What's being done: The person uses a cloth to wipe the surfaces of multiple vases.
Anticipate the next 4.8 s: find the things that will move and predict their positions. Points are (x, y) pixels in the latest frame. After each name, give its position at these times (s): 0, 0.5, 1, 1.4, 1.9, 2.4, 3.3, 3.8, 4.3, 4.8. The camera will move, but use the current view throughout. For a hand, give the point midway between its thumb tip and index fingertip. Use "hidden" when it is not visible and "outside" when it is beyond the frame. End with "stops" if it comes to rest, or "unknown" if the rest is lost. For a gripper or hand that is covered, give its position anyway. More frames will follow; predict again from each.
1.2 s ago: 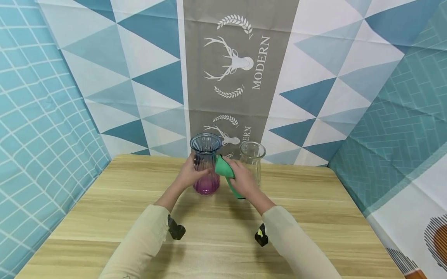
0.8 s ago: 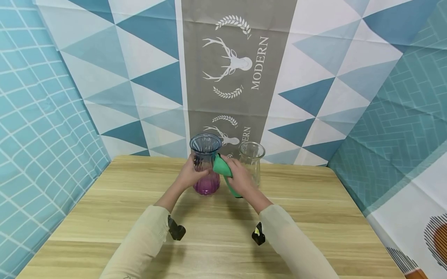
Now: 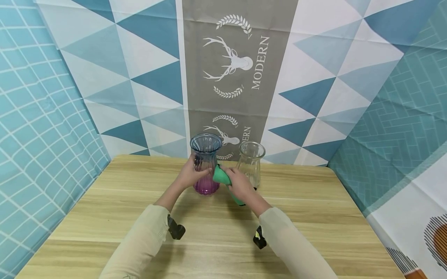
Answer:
green cloth: (223, 177) (224, 187) (227, 183) (227, 171) (224, 167) (223, 174) (225, 187) (228, 177) (227, 170) (225, 166)
right hand: (220, 176) (221, 187) (223, 182) (224, 169) (221, 164) (220, 172) (223, 187) (224, 174) (224, 167) (221, 164)

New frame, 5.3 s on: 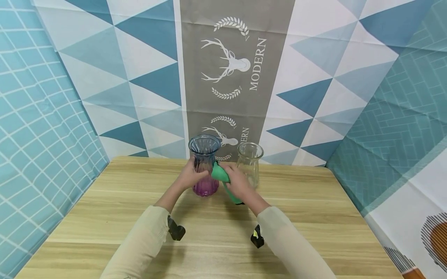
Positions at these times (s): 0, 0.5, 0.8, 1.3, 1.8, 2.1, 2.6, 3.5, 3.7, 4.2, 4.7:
green cloth: (222, 176) (224, 187) (225, 184) (226, 171) (223, 168) (222, 171) (222, 181) (228, 181) (227, 176) (226, 169) (224, 170)
right hand: (218, 173) (221, 187) (222, 182) (222, 169) (219, 164) (218, 168) (218, 180) (224, 179) (225, 173) (223, 166) (220, 167)

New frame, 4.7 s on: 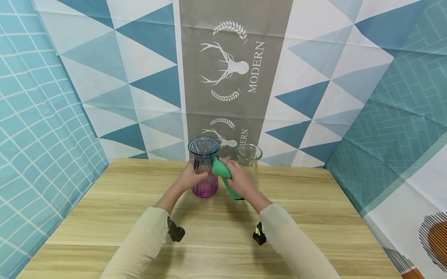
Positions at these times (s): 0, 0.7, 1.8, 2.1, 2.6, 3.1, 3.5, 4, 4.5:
green cloth: (223, 171) (223, 186) (228, 179) (227, 174) (225, 169) (223, 173) (223, 182) (225, 186) (226, 174)
right hand: (219, 168) (219, 185) (224, 176) (224, 170) (222, 165) (218, 169) (219, 180) (222, 185) (222, 170)

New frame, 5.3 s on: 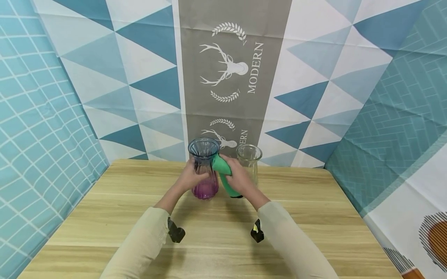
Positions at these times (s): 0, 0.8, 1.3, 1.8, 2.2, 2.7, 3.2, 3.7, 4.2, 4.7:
green cloth: (223, 169) (224, 183) (227, 184) (226, 172) (224, 169) (223, 175) (224, 184) (225, 187) (227, 179) (228, 173)
right hand: (219, 165) (220, 181) (223, 181) (222, 167) (220, 164) (219, 171) (220, 182) (222, 187) (223, 175) (224, 169)

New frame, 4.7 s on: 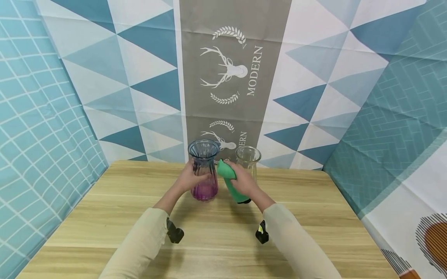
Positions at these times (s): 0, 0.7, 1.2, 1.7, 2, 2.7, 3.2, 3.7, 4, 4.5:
green cloth: (228, 174) (223, 169) (223, 175) (224, 188) (224, 191) (226, 192) (230, 187) (230, 184) (229, 180) (227, 172)
right hand: (224, 170) (220, 164) (219, 171) (220, 186) (220, 192) (222, 191) (225, 184) (226, 181) (225, 175) (222, 167)

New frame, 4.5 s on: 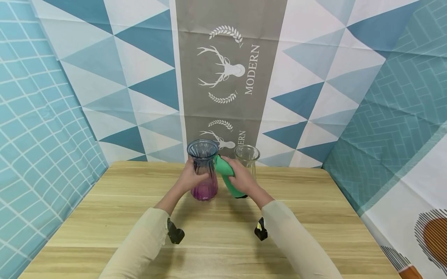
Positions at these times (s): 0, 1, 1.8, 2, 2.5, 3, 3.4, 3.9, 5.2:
green cloth: (226, 170) (222, 177) (223, 191) (223, 193) (226, 184) (226, 174) (221, 172) (221, 178) (223, 195)
right hand: (221, 166) (218, 174) (220, 191) (220, 193) (222, 183) (223, 171) (218, 169) (217, 176) (220, 196)

